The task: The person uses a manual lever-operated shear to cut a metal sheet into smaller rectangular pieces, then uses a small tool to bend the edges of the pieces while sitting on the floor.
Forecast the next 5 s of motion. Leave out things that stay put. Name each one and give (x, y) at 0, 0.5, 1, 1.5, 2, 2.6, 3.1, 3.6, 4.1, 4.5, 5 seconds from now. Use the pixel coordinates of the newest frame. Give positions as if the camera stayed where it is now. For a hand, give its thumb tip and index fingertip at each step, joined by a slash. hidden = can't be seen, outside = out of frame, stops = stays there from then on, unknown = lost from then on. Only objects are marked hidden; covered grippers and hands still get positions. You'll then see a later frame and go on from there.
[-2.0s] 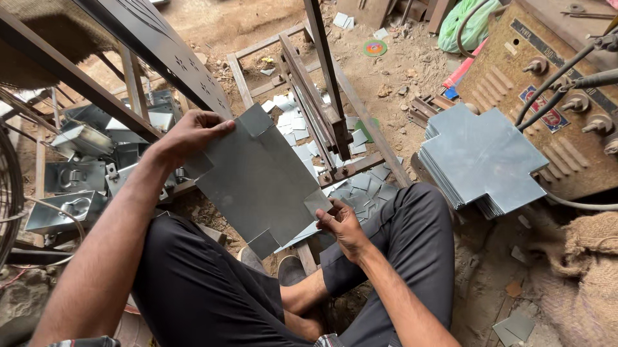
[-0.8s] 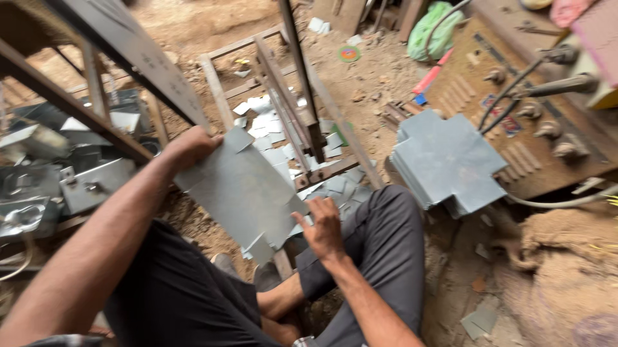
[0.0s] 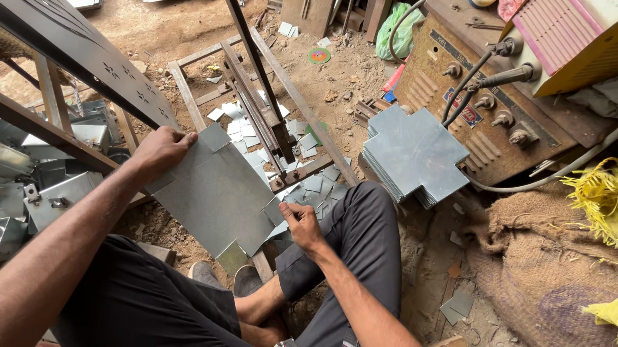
grey metal sheet with slit corner tabs: (216, 198) (211, 196) (211, 200) (212, 197) (224, 185) (216, 195) (226, 180) (217, 184) (222, 193) (230, 193) (220, 187)
left hand: (195, 137)/(193, 150) (193, 134)/(196, 151) (194, 141)/(188, 156) (195, 132)/(193, 148) (194, 121)/(204, 135) (195, 126)/(190, 145) (198, 116)/(203, 136) (198, 122)/(202, 126) (204, 131)/(192, 145) (209, 124)/(211, 137) (199, 125)/(204, 131)
right hand: (283, 205)/(296, 226) (278, 215)/(274, 222) (268, 216)/(278, 215) (279, 213)/(292, 232) (293, 203)/(281, 209) (283, 210)/(282, 220) (293, 204)/(269, 202) (281, 212)/(278, 215) (287, 205)/(291, 218) (295, 212)/(272, 213) (285, 214)/(279, 219)

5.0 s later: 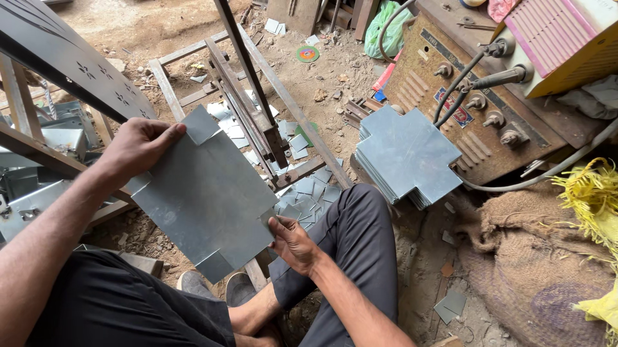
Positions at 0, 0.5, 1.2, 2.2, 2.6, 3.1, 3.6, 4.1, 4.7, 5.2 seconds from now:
grey metal sheet with slit corner tabs: (205, 196) (199, 208) (221, 186) (217, 206) (223, 198) (222, 196) (204, 211) (215, 194) (207, 194) (227, 202)
left hand: (181, 130)/(187, 136) (185, 137)/(171, 146) (191, 126)/(193, 141) (192, 137)/(182, 151) (197, 130)/(195, 144) (203, 147)/(188, 142) (199, 156)/(173, 161) (208, 146)/(197, 142) (228, 167)/(218, 162) (242, 189)/(235, 182)
right hand: (274, 222)/(267, 227) (278, 215)/(281, 217) (284, 212)/(273, 208) (283, 211)/(279, 217) (289, 211)/(272, 214) (287, 213)/(281, 211) (261, 225)/(268, 221) (280, 209)/(281, 214) (293, 202)/(291, 192) (266, 195)/(275, 185)

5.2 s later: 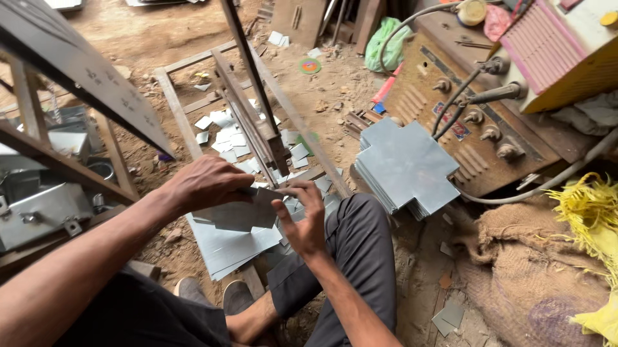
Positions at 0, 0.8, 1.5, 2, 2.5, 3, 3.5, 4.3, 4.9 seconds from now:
grey metal sheet with slit corner tabs: (235, 207) (235, 207) (221, 210) (228, 234) (233, 241) (230, 207) (206, 201) (215, 216) (215, 216)
left hand: (249, 194)/(243, 188) (234, 204)/(235, 198) (225, 205)/(221, 203) (240, 245)/(236, 244) (242, 256)/(257, 219) (235, 235)/(250, 184) (233, 205)/(255, 187) (238, 216)/(235, 214) (234, 222)/(246, 220)
right hand: (274, 200)/(282, 192) (267, 183)/(275, 205) (266, 197)/(271, 200) (288, 208)/(259, 227) (292, 220)/(273, 232) (280, 218)/(274, 226) (265, 223)/(261, 217) (253, 224)/(260, 222) (269, 213)/(268, 222)

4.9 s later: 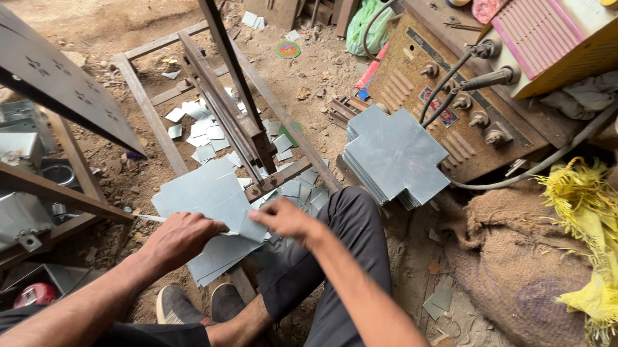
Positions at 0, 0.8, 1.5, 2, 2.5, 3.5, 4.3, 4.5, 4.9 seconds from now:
grey metal sheet with slit corner tabs: (193, 225) (197, 224) (203, 231) (195, 221) (203, 227) (199, 225) (199, 229) (207, 226) (203, 225)
left hand: (215, 229)/(228, 225) (223, 228)/(223, 226) stops
right hand: (252, 217)/(253, 226) (246, 231)/(250, 223) (253, 217)/(257, 222) (244, 233)/(250, 221) (257, 211)/(261, 224) (249, 218)/(256, 220) (247, 231)/(254, 217) (253, 220)/(262, 220) (261, 215)/(259, 220)

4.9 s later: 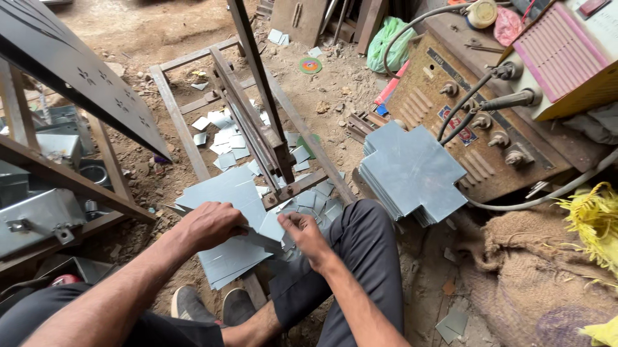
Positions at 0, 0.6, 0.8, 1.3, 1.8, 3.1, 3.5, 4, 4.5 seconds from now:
right hand: (277, 219)/(274, 225) (269, 235)/(271, 211) (271, 234)/(269, 214) (278, 218)/(274, 208) (284, 218)/(275, 228) (285, 214)/(284, 226) (284, 215)/(281, 226) (283, 223)/(283, 232) (283, 222)/(283, 230)

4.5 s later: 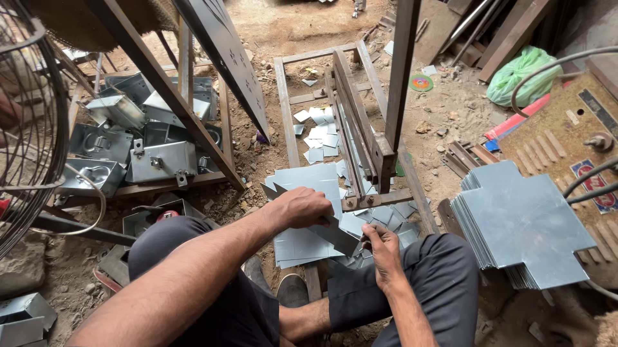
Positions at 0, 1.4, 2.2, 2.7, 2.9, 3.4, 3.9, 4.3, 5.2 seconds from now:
grey metal sheet with slit corner tabs: (311, 218) (313, 205) (309, 224) (313, 217) (313, 218) (316, 221) (313, 230) (317, 236) (311, 225)
left hand: (327, 223)/(324, 220) (325, 188)/(325, 181) (332, 190)/(322, 187) (334, 186)/(326, 188) (336, 187)/(328, 191) (342, 186)/(325, 184) (342, 182)/(324, 176) (348, 186)/(327, 188) (345, 188)/(328, 177)
right hand: (364, 226)/(361, 233) (391, 218)/(367, 220) (383, 225)/(371, 225) (361, 234)/(361, 231) (355, 234)/(359, 232) (358, 231)/(363, 233) (389, 224)/(377, 226) (385, 237)/(363, 229) (365, 233)/(360, 239)

